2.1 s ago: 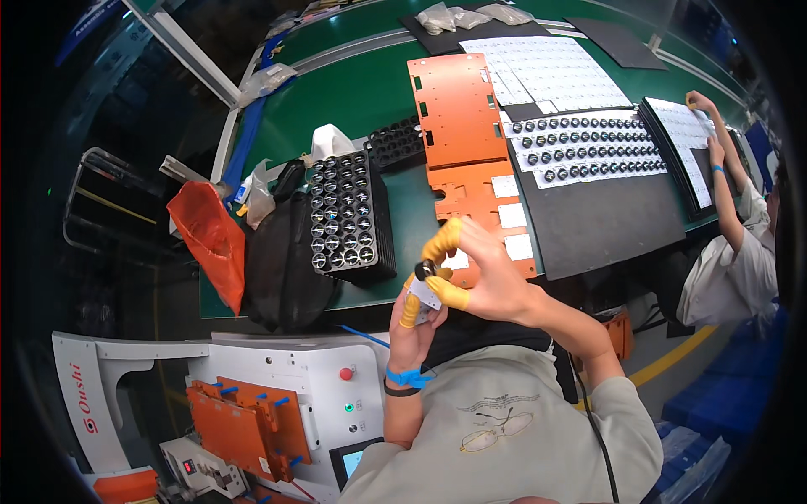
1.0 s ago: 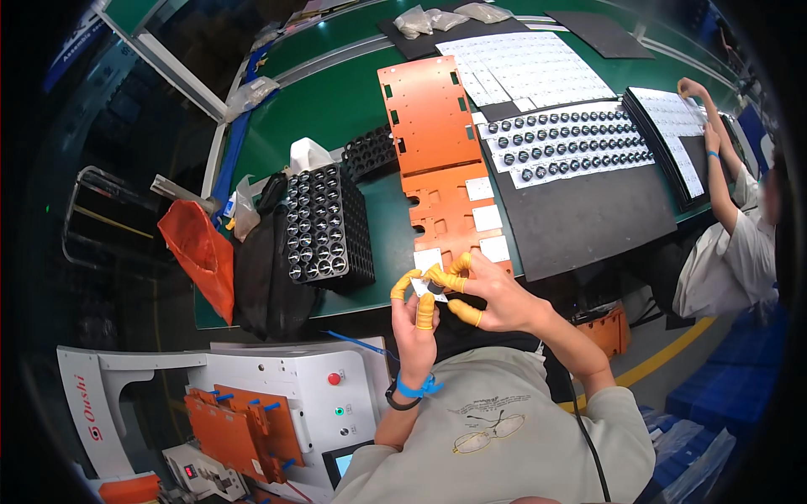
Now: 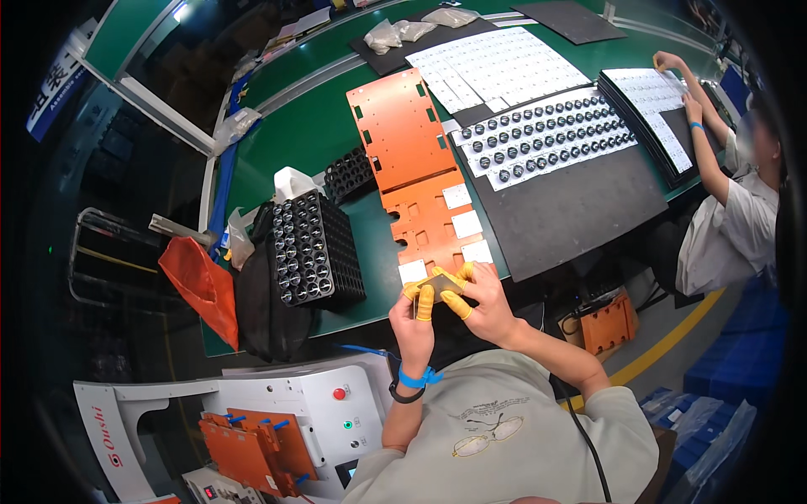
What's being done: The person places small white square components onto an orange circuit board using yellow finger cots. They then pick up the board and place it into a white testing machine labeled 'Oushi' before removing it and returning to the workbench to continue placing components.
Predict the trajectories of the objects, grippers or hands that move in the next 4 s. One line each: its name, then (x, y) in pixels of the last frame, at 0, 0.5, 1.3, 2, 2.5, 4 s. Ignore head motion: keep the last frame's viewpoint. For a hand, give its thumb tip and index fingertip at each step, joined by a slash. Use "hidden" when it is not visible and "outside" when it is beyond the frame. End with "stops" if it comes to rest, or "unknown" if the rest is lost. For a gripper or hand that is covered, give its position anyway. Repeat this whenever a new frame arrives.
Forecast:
small white square board: (430, 281) (400, 247) (404, 245) stops
small white square board: hidden hidden hidden (407, 345) (434, 341) (462, 279)
left hand: (428, 290)/(430, 284) (388, 250)/(382, 255) (398, 253)/(382, 255) (406, 339)/(416, 322) (432, 345)/(439, 320) (487, 302)/(453, 261)
right hand: (443, 301)/(441, 282) (460, 292)/(456, 265) (449, 304)/(441, 285) (311, 285)/(314, 269) (304, 286)/(307, 276) (486, 289)/(482, 267)

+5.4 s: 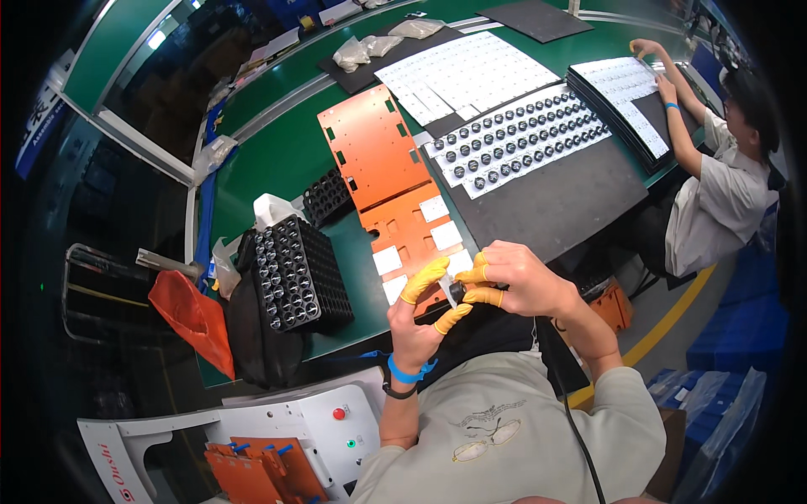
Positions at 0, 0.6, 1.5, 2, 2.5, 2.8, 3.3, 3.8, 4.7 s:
orange hinged fixture board: (393, 198) (393, 198) (393, 198) (393, 198) (393, 198) (393, 198) (393, 198) (393, 198) (413, 242)
small white square board: (446, 290) (443, 299) (462, 300) (452, 269) (375, 237) (371, 234) (376, 235) (377, 234) hidden
round black lens: (456, 290) (452, 297) (452, 293) (436, 271) hidden hidden hidden hidden hidden
left hand: (470, 308)/(438, 267) (467, 317)/(433, 276) (430, 299)/(449, 264) (432, 277)/(421, 267) (369, 242)/(360, 251) (364, 239)/(357, 243) (370, 236)/(362, 246) (371, 237)/(366, 246) (389, 276)/(362, 276)
right hand: (471, 298)/(464, 279) (466, 304)/(464, 289) (459, 291)/(453, 276) (448, 279)/(443, 259) (460, 273)/(455, 247) (464, 276)/(456, 249) (467, 277)/(458, 249) (422, 207)/(419, 181) (444, 233)/(434, 213)

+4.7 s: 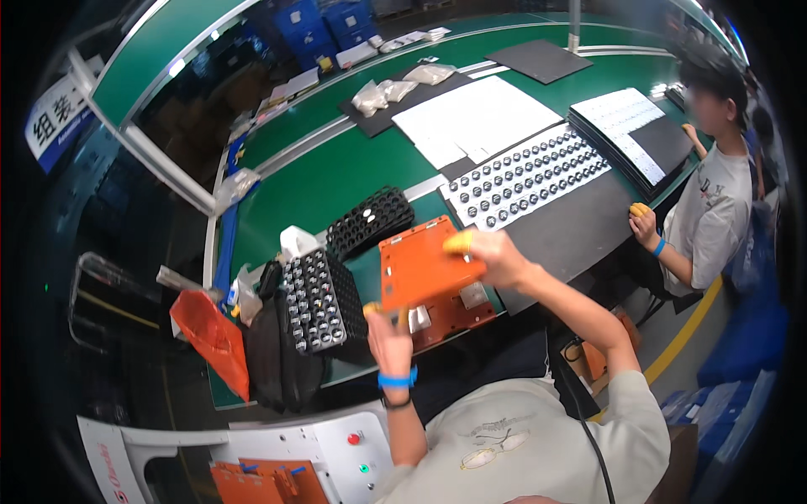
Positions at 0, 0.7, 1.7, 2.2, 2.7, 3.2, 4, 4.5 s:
orange hinged fixture board: (431, 275) (431, 283) (440, 284) (420, 291) outside outside outside outside
left hand: (407, 308)/(381, 308) (403, 348)/(391, 333) (422, 345)/(421, 341) (464, 416)/(422, 390) outside outside outside outside
right hand: (460, 266)/(451, 247) (465, 326)/(464, 272) (470, 287)/(465, 291) (529, 286)/(500, 261) outside/(292, 503) (310, 480)/(319, 487) (306, 449)/(312, 460) (317, 457)/(322, 465)

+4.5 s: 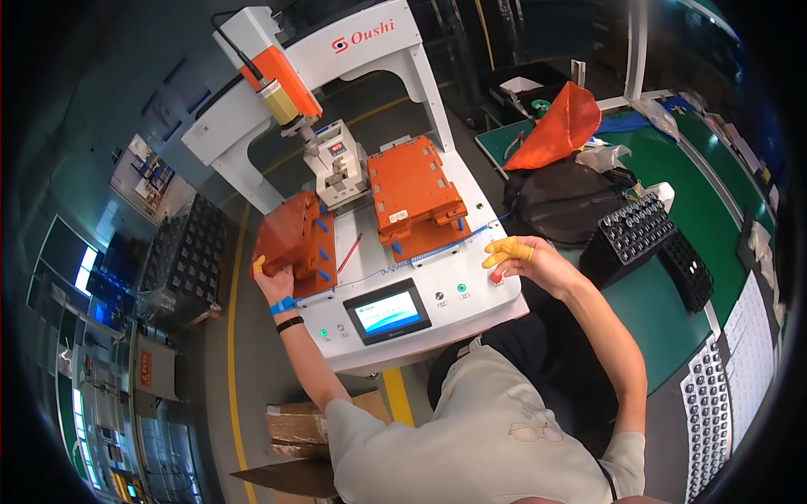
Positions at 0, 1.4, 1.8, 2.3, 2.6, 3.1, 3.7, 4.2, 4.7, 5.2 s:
orange hinged fixture board with white label: (410, 185) (410, 185) (410, 185) (410, 185) (405, 184) (381, 215) (473, 136) (650, 349) (646, 346) (644, 342)
left hand: (259, 255)/(262, 245) (274, 254)/(281, 258) (322, 307)/(307, 317) (350, 323)/(341, 327) (333, 329)/(325, 329) (357, 258)/(373, 238) (466, 243)/(481, 218) (602, 324)/(622, 313) (595, 318)/(606, 323) (587, 349)/(596, 325)
right hand: (504, 246)/(489, 250) (509, 271)/(493, 274) (485, 278)/(471, 281) (440, 232)/(428, 209) (432, 215)/(420, 195) (398, 251)/(395, 239) (456, 268)/(456, 226) (593, 381)/(619, 365) (600, 386)/(622, 360) (599, 375)/(632, 354)

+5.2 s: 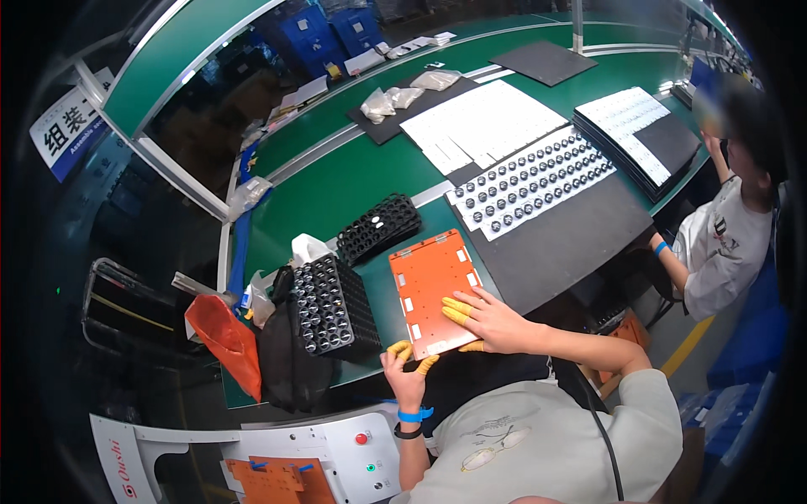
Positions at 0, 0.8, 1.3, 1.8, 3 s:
orange hinged fixture board with white label: (439, 292) (428, 290) (416, 243) stops
white square board with black lens: hidden hidden (451, 250) (450, 251) (484, 239)
right hand: (465, 347)/(447, 313) (427, 285)/(424, 247) (411, 176)/(414, 178) (448, 247)/(466, 249) (485, 241)/(487, 230)

